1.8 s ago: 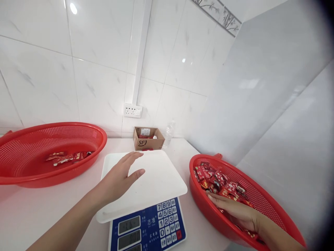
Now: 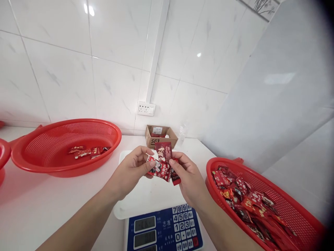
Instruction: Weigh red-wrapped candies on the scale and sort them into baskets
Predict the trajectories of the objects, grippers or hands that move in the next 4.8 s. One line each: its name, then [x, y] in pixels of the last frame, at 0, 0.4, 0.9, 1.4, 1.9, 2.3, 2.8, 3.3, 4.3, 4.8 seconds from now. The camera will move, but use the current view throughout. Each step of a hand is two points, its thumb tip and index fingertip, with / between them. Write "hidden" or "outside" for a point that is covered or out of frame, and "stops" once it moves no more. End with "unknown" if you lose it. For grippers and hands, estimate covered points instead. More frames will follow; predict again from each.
red candy with white cartoon print: [159, 169] [158, 176] [153, 175] [154, 177] [153, 175] [149, 166] [158, 167] [159, 177] [157, 172] [153, 189]
dark red candy with white emblem: [164, 152] [163, 158] [161, 163] [164, 165] [166, 161] [167, 164] [175, 158] [172, 163] [177, 164] [167, 174]
black and red candy: [176, 178] [179, 185] [175, 189] [175, 191] [174, 191] [178, 194] [183, 187] [187, 194] [188, 186] [188, 184]
left hand: [159, 159]/[153, 157] [158, 157]/[156, 149] [158, 158]/[158, 160] [159, 160]/[161, 161] [156, 155]/[155, 150] [148, 148]/[146, 146] [158, 159]/[156, 150] [167, 171]/[166, 175] [159, 161]/[164, 158] [167, 169]/[165, 169]
right hand: [169, 158]/[166, 156] [169, 164]/[165, 163] [166, 168]/[160, 168] [158, 173]/[154, 173] [165, 166]/[162, 175] [169, 169]/[162, 176] [175, 163]/[169, 171] [172, 170]/[168, 175] [176, 170]/[170, 161] [178, 174]/[169, 158]

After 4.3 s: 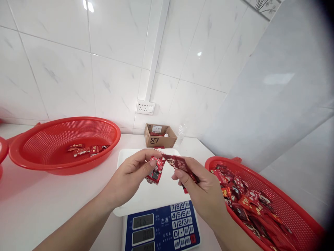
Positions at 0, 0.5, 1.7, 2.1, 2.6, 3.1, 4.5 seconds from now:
red candy with white cartoon print: [156, 170] [152, 186] hidden [155, 184] [154, 184] [156, 182] [154, 163]
dark red candy with white emblem: [176, 162] [166, 172] [161, 176] [168, 177] [169, 178] [168, 174] [162, 188]
black and red candy: [186, 184] [186, 182] [184, 184] [189, 179] [189, 188] [187, 193] [180, 172]
left hand: [158, 159]/[163, 156] [166, 167]/[164, 167] [165, 165]/[165, 173] [165, 166]/[164, 170] [163, 162]/[158, 171] [163, 165]/[158, 173] [155, 157]/[154, 147]
right hand: [175, 168]/[169, 160] [177, 172]/[168, 156] [166, 177]/[167, 184] [173, 170]/[171, 176] [171, 177]/[176, 190] [171, 174]/[167, 181] [175, 169]/[176, 148]

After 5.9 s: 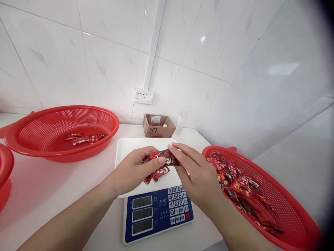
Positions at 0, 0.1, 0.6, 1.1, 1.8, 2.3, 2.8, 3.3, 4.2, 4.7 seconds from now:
red candy with white cartoon print: [149, 166] [149, 164] [150, 155] hidden hidden [157, 157] stops
black and red candy: [166, 157] [169, 154] [179, 158] [174, 165] [173, 158] stops
small red-wrapped candy: hidden hidden hidden hidden hidden hidden [227, 171] [169, 165] stops
left hand: [167, 155]/[160, 167] [167, 157]/[161, 164] [151, 156]/[158, 150] [165, 183]/[166, 165] [173, 176]/[175, 160] [170, 202]/[174, 173] [166, 210]/[168, 181] [168, 213]/[166, 180] [175, 183]/[175, 162] [181, 195]/[178, 170]
right hand: [181, 160]/[168, 145] [179, 161]/[172, 140] [182, 152]/[180, 149] [174, 169]/[171, 163] [223, 190]/[214, 179] unknown

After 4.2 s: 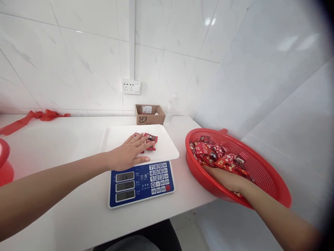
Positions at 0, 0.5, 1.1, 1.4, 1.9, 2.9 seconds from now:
left hand: [150, 158]/[154, 143] [152, 166]/[155, 149] [138, 171]/[144, 153] [140, 172]/[145, 153] [134, 177]/[141, 157] [158, 146]/[153, 139]

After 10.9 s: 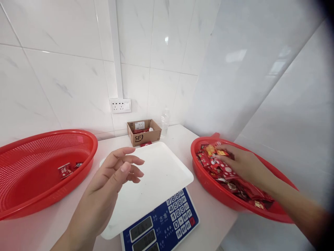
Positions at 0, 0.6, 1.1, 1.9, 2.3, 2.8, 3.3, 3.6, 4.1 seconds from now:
large red biscuit packet: [215, 151] [144, 152] [147, 164] [145, 168] [146, 166] [147, 167] [140, 166] [148, 163] [152, 163]
red candy with white floral pattern: [223, 168] [149, 182] [128, 177] [136, 187] [132, 191] [133, 195] [131, 193] [122, 187] [129, 189]
left hand: [129, 159]/[134, 151] [152, 171]/[150, 150] [127, 152]/[141, 151] [143, 163]/[146, 160] [151, 172]/[151, 176] [154, 177]/[155, 179] [149, 172]/[148, 176] [128, 156]/[135, 168] [134, 159]/[140, 163]
right hand: [218, 153]/[214, 149] [153, 162]/[150, 158] [159, 168]/[157, 169] [150, 168]/[152, 175] [153, 167]/[153, 171] [151, 172]/[151, 179] [146, 177]/[140, 176] [155, 170]/[151, 173] [145, 176]/[146, 186]

